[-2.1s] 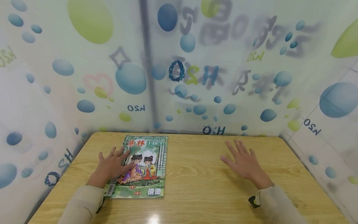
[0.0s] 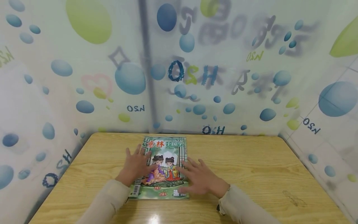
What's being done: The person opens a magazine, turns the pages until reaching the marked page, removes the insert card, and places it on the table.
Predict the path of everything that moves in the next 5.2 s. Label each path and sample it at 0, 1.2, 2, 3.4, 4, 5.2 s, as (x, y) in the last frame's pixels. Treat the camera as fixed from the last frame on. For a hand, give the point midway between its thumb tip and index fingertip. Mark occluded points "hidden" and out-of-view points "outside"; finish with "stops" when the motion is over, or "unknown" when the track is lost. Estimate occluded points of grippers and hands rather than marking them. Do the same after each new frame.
illustrated magazine with green cover: (162, 167) (174, 168) (187, 170) stops
left hand: (151, 159) (161, 162) (167, 167) (186, 184) (191, 192) (191, 181)

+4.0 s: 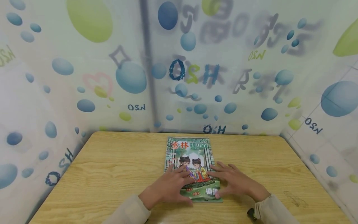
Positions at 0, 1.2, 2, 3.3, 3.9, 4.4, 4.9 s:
illustrated magazine with green cover: (190, 169) (190, 169) (190, 169) (178, 166) (175, 167) stops
left hand: (191, 191) (192, 180) (179, 171) (167, 170) (165, 170) (164, 170) (167, 172)
right hand: (208, 184) (213, 169) (207, 182) (208, 184) unknown

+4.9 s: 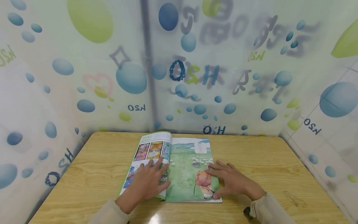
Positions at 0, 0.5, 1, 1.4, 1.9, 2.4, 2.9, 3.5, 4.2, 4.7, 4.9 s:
left hand: (167, 172) (171, 176) (173, 180) (173, 180) (171, 178) (170, 173) (172, 172) (173, 176) (170, 177) (167, 179) (167, 179)
right hand: (206, 184) (205, 182) (204, 178) (204, 175) (213, 160) (207, 175) (205, 183) unknown

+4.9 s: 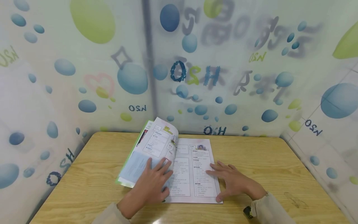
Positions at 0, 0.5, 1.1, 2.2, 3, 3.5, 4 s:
left hand: (167, 180) (166, 178) (166, 177) (172, 184) (172, 182) (177, 177) (178, 181)

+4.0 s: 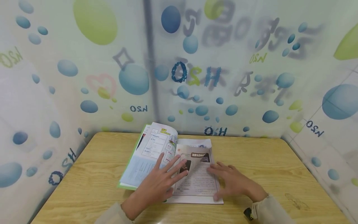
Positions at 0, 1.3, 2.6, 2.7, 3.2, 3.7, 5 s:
left hand: (178, 181) (172, 179) (168, 177) (169, 177) (173, 180) (173, 184) (178, 177)
right hand: (207, 182) (208, 187) (208, 187) (208, 186) (206, 185) (204, 180) (213, 165)

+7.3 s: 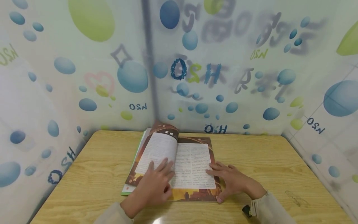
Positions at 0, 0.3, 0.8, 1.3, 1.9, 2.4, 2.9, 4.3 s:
left hand: (169, 180) (168, 178) (168, 177) (170, 178) (175, 185) (176, 183) (180, 176) (170, 177)

